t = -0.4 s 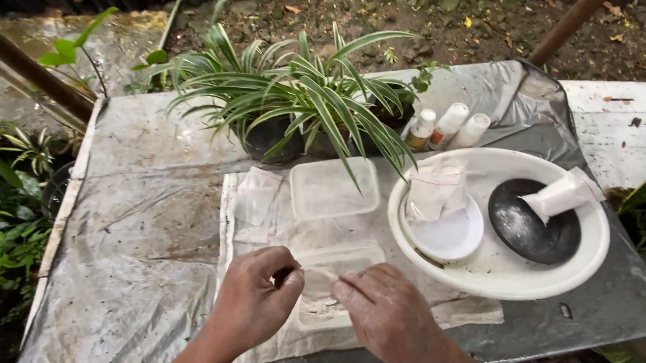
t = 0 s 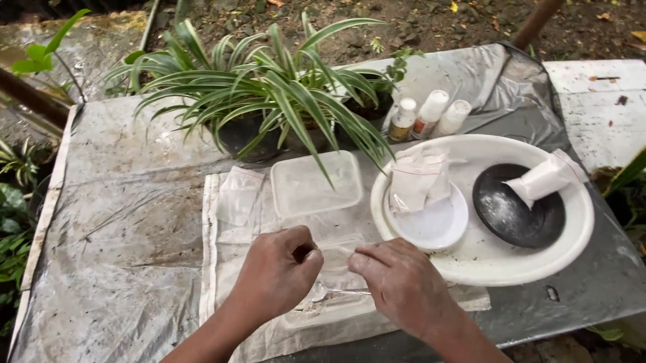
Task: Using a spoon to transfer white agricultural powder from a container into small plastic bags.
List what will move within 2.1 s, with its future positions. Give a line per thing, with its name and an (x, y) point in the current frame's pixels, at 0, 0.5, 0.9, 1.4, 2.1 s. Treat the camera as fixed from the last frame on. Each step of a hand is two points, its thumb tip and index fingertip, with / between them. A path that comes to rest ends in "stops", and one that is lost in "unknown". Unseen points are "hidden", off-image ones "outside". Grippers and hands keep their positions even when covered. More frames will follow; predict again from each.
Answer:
small clear plastic bag: (335, 265) (351, 260) (345, 258) (337, 280) hidden
left hand: (311, 255)/(304, 267) (338, 249)/(325, 260) (332, 240)/(319, 253) (218, 221)/(304, 200) (317, 321)/(367, 242)
right hand: (360, 267)/(348, 261) (374, 254)/(360, 250) (360, 252)/(354, 240) (411, 224)/(405, 233) (343, 270)/(364, 218)

